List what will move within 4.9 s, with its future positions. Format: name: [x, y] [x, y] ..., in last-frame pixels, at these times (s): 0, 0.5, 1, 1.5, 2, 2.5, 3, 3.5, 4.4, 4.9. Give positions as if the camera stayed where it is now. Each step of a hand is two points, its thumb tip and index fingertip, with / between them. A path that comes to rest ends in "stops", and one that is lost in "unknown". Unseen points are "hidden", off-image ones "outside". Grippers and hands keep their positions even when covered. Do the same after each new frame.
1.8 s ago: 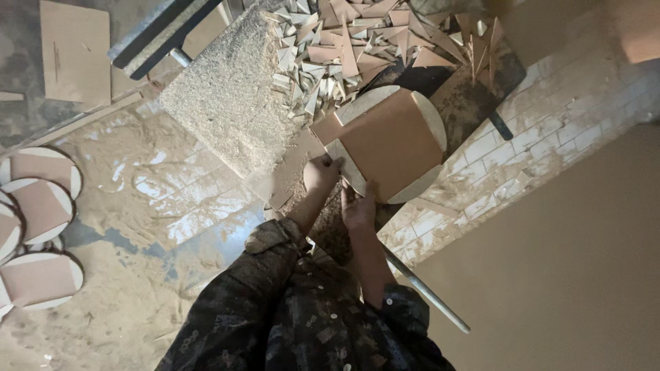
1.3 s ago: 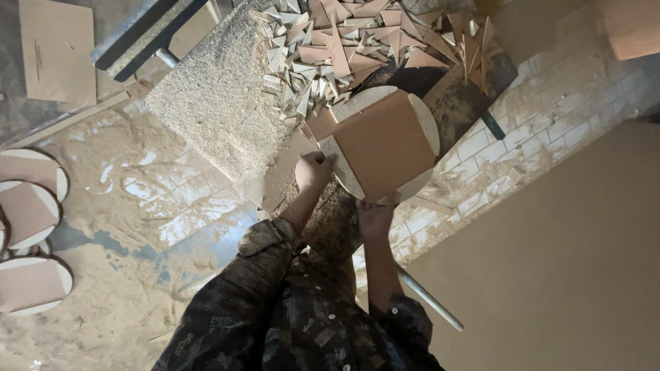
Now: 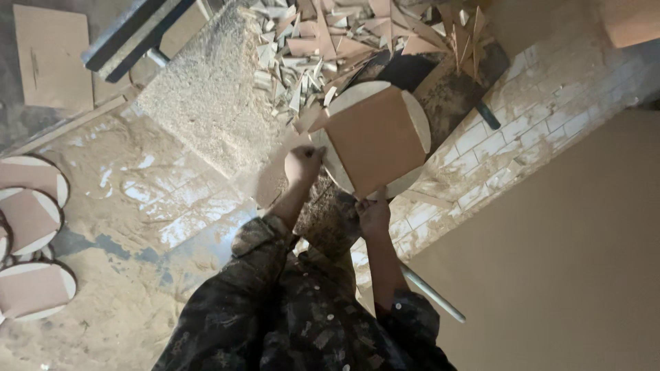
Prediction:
round brown board with pale wooden rim: [374, 140] [364, 151] [360, 142] [366, 130] [380, 105] [369, 134] [369, 142] [367, 146] [368, 144] [370, 138]
left hand: [330, 140]/[321, 150] [336, 157]/[330, 171] [335, 149]/[326, 159] [336, 131]/[325, 142] [351, 101]/[344, 110] [344, 155]/[335, 166] [340, 154]/[331, 166] [339, 160]/[332, 171] [336, 142]/[328, 155] [340, 150]/[331, 164]
right hand: [390, 167]/[372, 172] [377, 172]/[359, 170] [371, 165]/[358, 158] [366, 155]/[356, 151] [386, 133]/[363, 128] [382, 163]/[367, 163] [378, 168]/[360, 165] [379, 171]/[366, 168] [375, 162]/[354, 157] [366, 156]/[342, 152]

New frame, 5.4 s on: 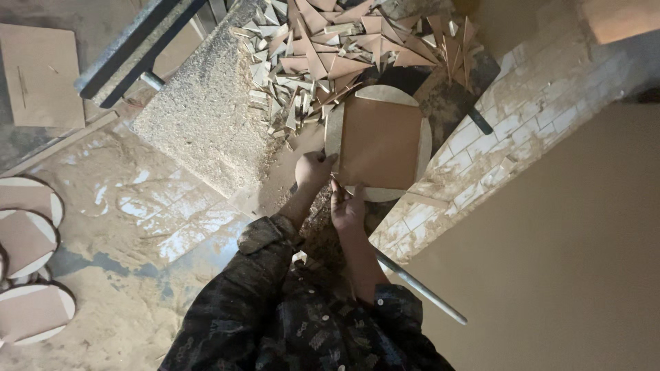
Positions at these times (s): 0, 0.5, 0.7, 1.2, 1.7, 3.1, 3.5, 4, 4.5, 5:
round brown board with pale wooden rim: [379, 142] [376, 146] [374, 150] [374, 149] [375, 155] [159, 186] outside stops
left hand: [343, 147]/[332, 158] [337, 145]/[327, 156] [335, 141]/[324, 145] [335, 149]/[325, 163] [333, 147]/[321, 156] [116, 225]/[139, 231] outside outside outside outside
right hand: [371, 163]/[343, 160] [359, 162]/[327, 159] [371, 172]/[354, 168] [370, 167]/[360, 164] [364, 173]/[346, 170] [317, 227]/[298, 225] [296, 257]/[283, 254] [489, 364]/[474, 349] outside outside

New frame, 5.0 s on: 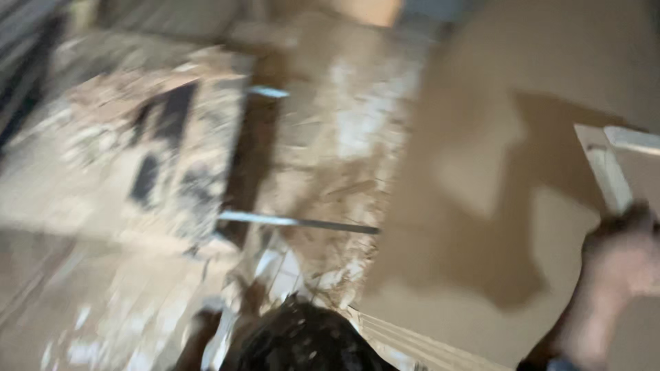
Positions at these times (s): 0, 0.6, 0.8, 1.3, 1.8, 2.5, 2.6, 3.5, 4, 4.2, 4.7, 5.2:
square brown board with four pale wooden strips: [637, 180] [136, 207] [91, 181] [85, 131] [103, 111] [104, 103] [105, 103] [110, 104] [113, 89] [117, 79] [117, 108] [115, 112]
left hand: [240, 289]/[229, 304] [149, 230]/[158, 231] [106, 208]/[117, 210] [82, 151]/[92, 158] [95, 136]/[104, 149] [90, 126]/[99, 136] [91, 127]/[100, 138] [87, 121]/[93, 140] [91, 106]/[99, 122] [97, 95]/[104, 110] [96, 129]/[103, 145] [93, 129]/[99, 145]
right hand: [605, 222]/[618, 224] [167, 240]/[163, 219] [101, 224]/[105, 199] [126, 144]/[136, 152] [135, 123]/[141, 132] [134, 118]/[142, 127] [134, 119]/[142, 129] [132, 125]/[142, 135] [131, 108]/[140, 118] [134, 98]/[143, 107] [126, 126]/[137, 136] [120, 130]/[132, 139]

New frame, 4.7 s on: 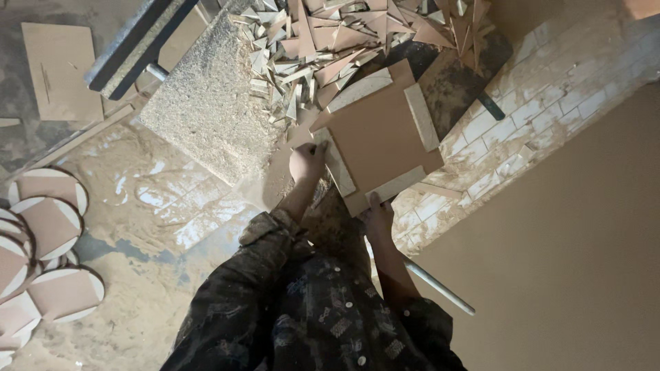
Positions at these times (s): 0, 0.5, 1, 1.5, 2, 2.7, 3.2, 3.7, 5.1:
square brown board with four pale wooden strips: [375, 138] [372, 145] [373, 141] [384, 126] [377, 142] [378, 142] [389, 129] [380, 141] [384, 147]
left hand: [330, 134]/[321, 148] [327, 135]/[319, 147] [338, 145]/[332, 161] [349, 133]/[339, 139] [342, 149]/[332, 160] [337, 153]/[328, 168] [345, 131]/[336, 142] [335, 142]/[323, 154] [339, 122]/[325, 136]
right hand: [374, 176]/[369, 176] [367, 179]/[362, 177] [364, 175]/[357, 172] [369, 155]/[356, 155] [359, 172]/[348, 179] [381, 172]/[369, 171] [388, 159]/[379, 158] [375, 171]/[364, 169] [373, 177]/[350, 177]

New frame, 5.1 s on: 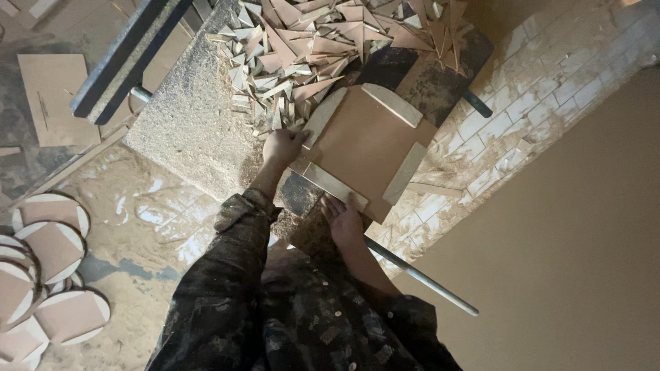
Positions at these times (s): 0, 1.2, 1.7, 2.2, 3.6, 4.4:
square brown board with four pale wooden strips: [364, 147] [365, 152] [363, 151] [359, 154] [359, 159] [354, 165]
left hand: [317, 126]/[306, 141] [333, 169]/[328, 180] [327, 170]/[320, 177] [322, 162]/[314, 171] [316, 163]/[309, 172] [313, 147]/[305, 157]
right hand: [354, 179]/[332, 179] [356, 187]/[341, 183] [353, 189]/[336, 186] [342, 194]/[317, 205] [371, 190]/[366, 184] [351, 192]/[346, 186]

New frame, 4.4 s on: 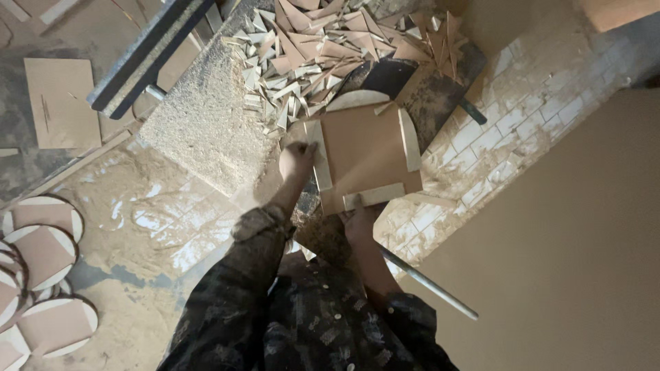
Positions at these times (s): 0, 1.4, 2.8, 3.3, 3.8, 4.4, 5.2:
square brown board with four pale wooden strips: [362, 153] [366, 156] [369, 149] [369, 146] [374, 137] [365, 153] [369, 148]
left hand: [323, 134]/[315, 145] [329, 156]/[316, 164] [329, 157]/[317, 170] [330, 152]/[319, 163] [336, 137]/[327, 147] [324, 150]/[317, 159] [323, 148]/[313, 157]
right hand: [359, 177]/[353, 174] [377, 183]/[361, 182] [376, 176]/[364, 178] [377, 172]/[363, 174] [381, 164]/[365, 166] [366, 178]/[355, 178] [364, 173]/[350, 171]

